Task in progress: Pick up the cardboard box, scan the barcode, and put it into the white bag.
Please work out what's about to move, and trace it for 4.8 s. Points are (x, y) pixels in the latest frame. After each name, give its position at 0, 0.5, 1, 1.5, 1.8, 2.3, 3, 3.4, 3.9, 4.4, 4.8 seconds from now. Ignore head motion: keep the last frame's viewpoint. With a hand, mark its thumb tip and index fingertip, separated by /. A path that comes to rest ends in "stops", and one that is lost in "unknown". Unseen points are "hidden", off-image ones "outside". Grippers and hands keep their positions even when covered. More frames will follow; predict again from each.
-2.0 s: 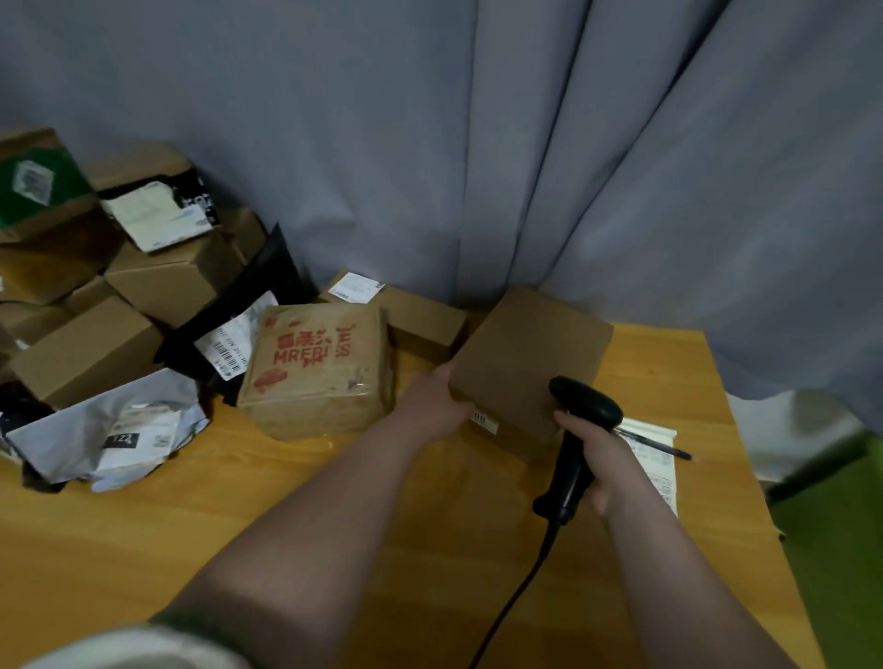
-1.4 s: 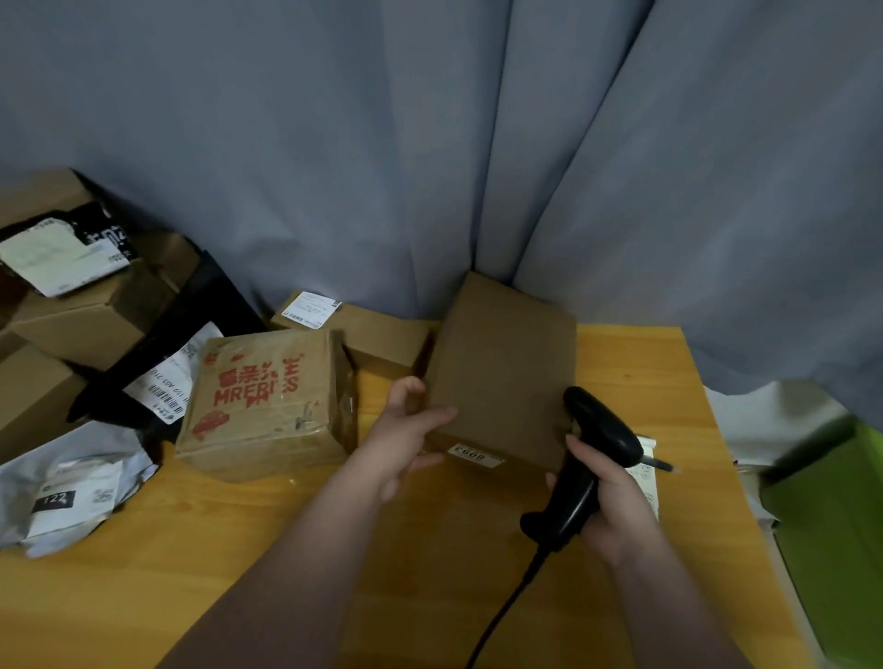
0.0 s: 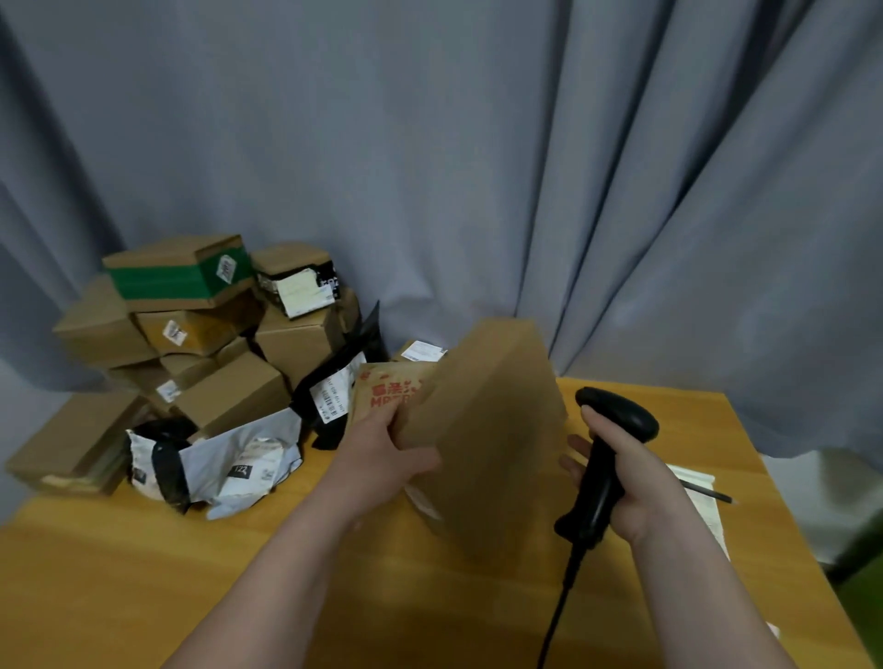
black barcode scanner: (604, 458) (545, 464) (500, 488) (471, 476) (405, 478) (254, 537) outside outside outside outside outside
large flat cardboard box: (483, 430) (390, 456) (314, 458) (253, 437) (204, 443) (2, 558) outside outside outside outside outside
left hand: (444, 450)/(412, 388) (311, 503)/(318, 417) (254, 457)/(222, 398) (233, 459)/(231, 464) (180, 482)/(174, 463) outside outside outside outside outside outside
right hand: (574, 409)/(574, 425) (512, 388)/(503, 416) (464, 433)/(449, 452) (420, 446)/(437, 435) (344, 477)/(359, 450) (208, 603)/(210, 534) outside outside outside outside outside

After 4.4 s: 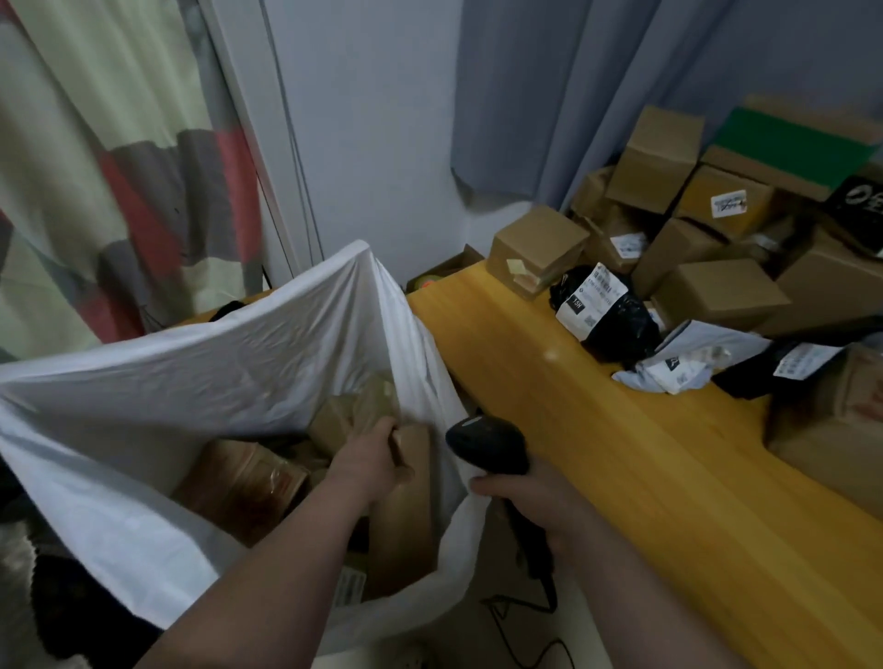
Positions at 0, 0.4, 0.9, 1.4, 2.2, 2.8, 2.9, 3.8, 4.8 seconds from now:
black barcode scanner: (506, 476) (501, 479) (542, 467) (797, 481) outside outside outside outside outside
large flat cardboard box: (400, 503) (398, 502) (420, 490) hidden hidden hidden hidden hidden hidden
taped cardboard box with red print: (835, 425) (835, 425) (835, 425) (835, 425) (834, 424) (865, 495) (847, 512) outside outside
left hand: (411, 472)/(400, 423) (399, 462)/(386, 417) (423, 427)/(431, 421) (679, 391)/(679, 376) outside outside outside outside outside
right hand: (465, 483)/(469, 465) (468, 477)/(465, 464) (504, 464)/(501, 454) (758, 455)/(746, 447) outside outside outside outside outside

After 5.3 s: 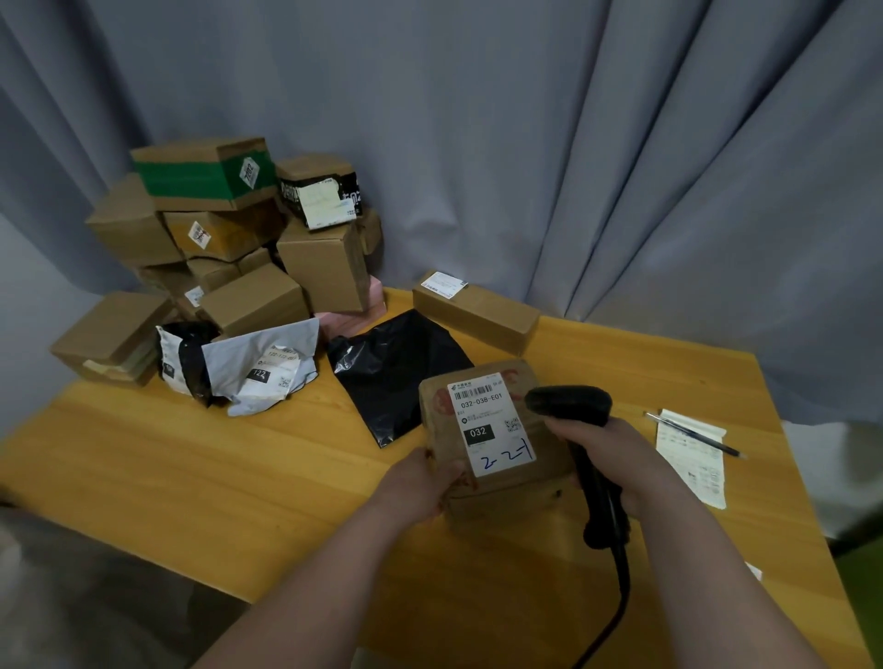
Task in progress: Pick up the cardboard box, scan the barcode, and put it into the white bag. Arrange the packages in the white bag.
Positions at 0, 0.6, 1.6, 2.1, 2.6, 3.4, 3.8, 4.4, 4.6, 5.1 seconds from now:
black barcode scanner: (585, 448) (497, 426) outside outside outside outside outside outside outside outside
taped cardboard box with red print: (494, 441) (429, 409) outside outside stops
large white bag: (28, 593) (28, 593) (28, 593) (28, 593) outside outside outside outside outside outside
left hand: (463, 457)/(441, 455) (326, 423)/(348, 421) outside outside outside outside outside outside outside outside
right hand: (538, 418)/(544, 427) (458, 392)/(460, 387) outside outside outside outside outside outside outside outside

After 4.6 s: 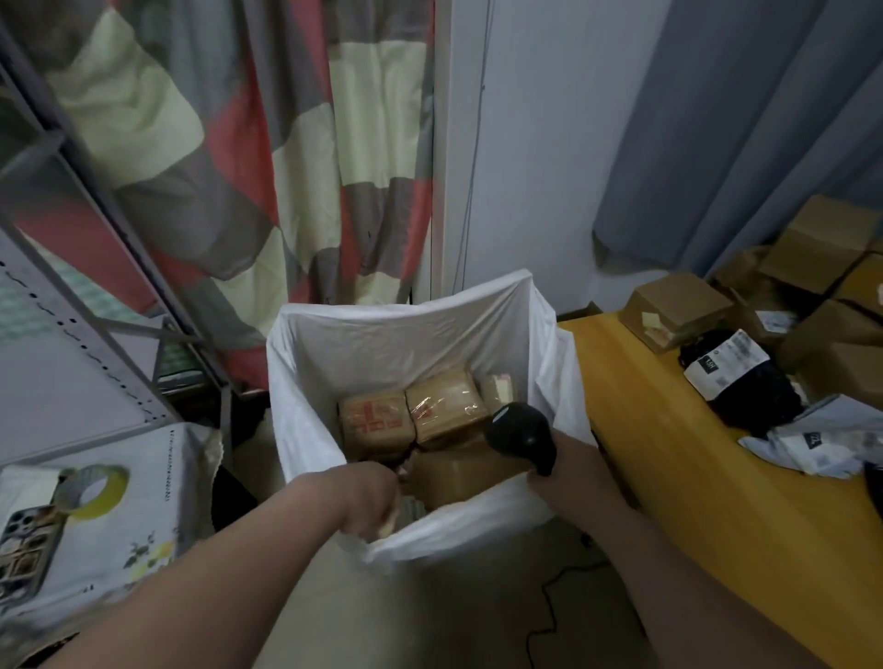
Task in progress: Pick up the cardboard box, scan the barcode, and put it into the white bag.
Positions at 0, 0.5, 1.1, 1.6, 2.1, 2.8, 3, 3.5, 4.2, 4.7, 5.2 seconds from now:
black barcode scanner: (528, 441) (585, 466) outside outside outside outside outside outside outside outside (835, 562)
long narrow cardboard box: outside outside outside outside outside outside outside outside outside (762, 463) (662, 501)
large white bag: (428, 414) (423, 424) (405, 385) stops
left hand: (368, 521)/(377, 527) (443, 476)/(461, 468) (851, 516)/(860, 506) outside outside outside outside outside outside (858, 482)/(797, 464) (681, 484)/(674, 522)
right hand: (530, 471)/(525, 455) (581, 497)/(582, 484) outside outside outside outside outside outside outside outside (751, 521)/(782, 523)

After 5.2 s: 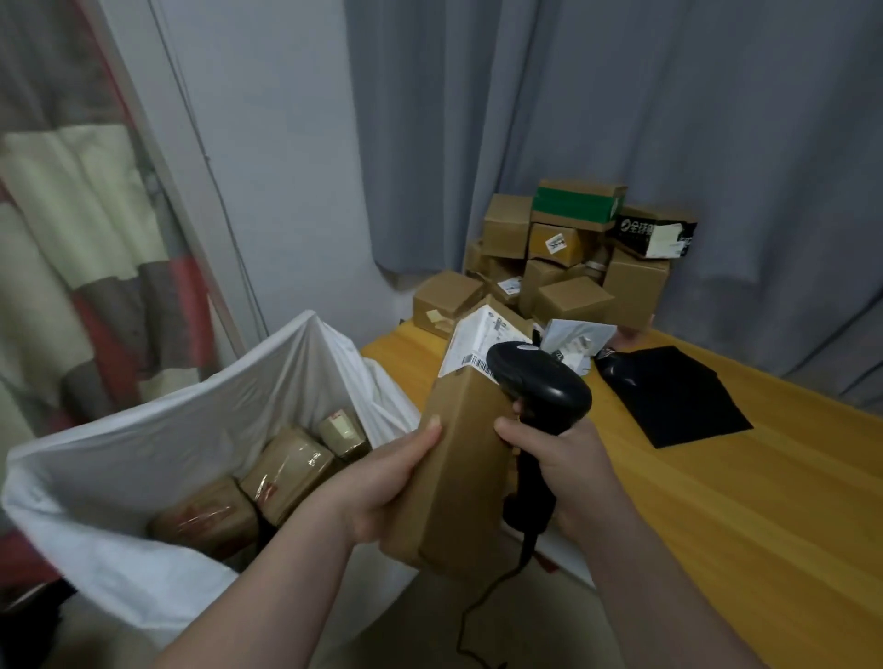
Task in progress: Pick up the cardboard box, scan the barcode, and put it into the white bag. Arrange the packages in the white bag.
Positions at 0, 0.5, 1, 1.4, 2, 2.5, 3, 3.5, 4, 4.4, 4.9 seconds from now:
black barcode scanner: (538, 421) (480, 423) (482, 391) (453, 395) (431, 400) (433, 433) (426, 464) (436, 474) (447, 472) (428, 472) (389, 393)
long narrow cardboard box: (458, 444) (405, 447) (352, 440) (324, 441) (303, 446) (259, 459) (289, 497) (284, 504) stops
large white bag: (214, 483) (214, 483) (214, 483) (214, 483) (214, 483) (214, 483) (220, 469) (225, 478) (230, 477) (224, 482) (247, 511)
left hand: (443, 421)/(462, 453) (426, 444)/(408, 397) (369, 445)/(370, 388) (338, 446)/(347, 391) (318, 449)/(315, 404) (277, 458)/(242, 414) (298, 506)/(293, 478) (289, 597)/(276, 607) (323, 560)/(301, 575) (261, 564)/(261, 573) (193, 489)/(203, 501)
right hand: (491, 422)/(508, 414) (437, 432)/(445, 411) (476, 423)/(480, 417) (450, 422)/(457, 421) (431, 426)/(438, 418) (418, 459)/(433, 453) (404, 478)/(412, 477) (409, 478)/(418, 470) (419, 479)/(428, 474) (396, 468)/(406, 469) (358, 396)/(367, 391)

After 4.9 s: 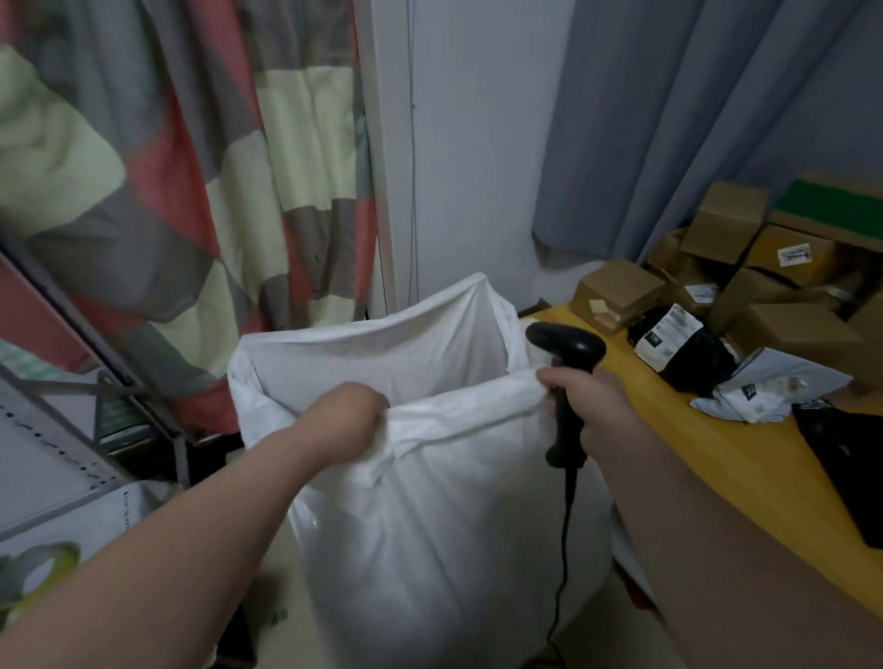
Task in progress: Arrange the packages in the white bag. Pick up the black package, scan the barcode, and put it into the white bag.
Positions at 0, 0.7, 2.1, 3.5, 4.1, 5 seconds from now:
black barcode scanner: (568, 383) (587, 468) (516, 427) outside outside outside
long narrow cardboard box: (432, 453) (432, 453) (369, 428) hidden hidden hidden
flat black plastic package: (847, 462) (847, 462) (847, 462) (847, 462) outside outside
large white bag: (421, 455) (400, 428) (373, 451) (406, 413) stops
left hand: (371, 415)/(376, 429) (388, 540)/(401, 546) (389, 444)/(402, 403) (776, 429)/(768, 422) outside/(881, 530) outside
right hand: (536, 376)/(543, 374) (555, 464)/(567, 466) (497, 436)/(505, 428) (855, 479)/(863, 481) outside outside

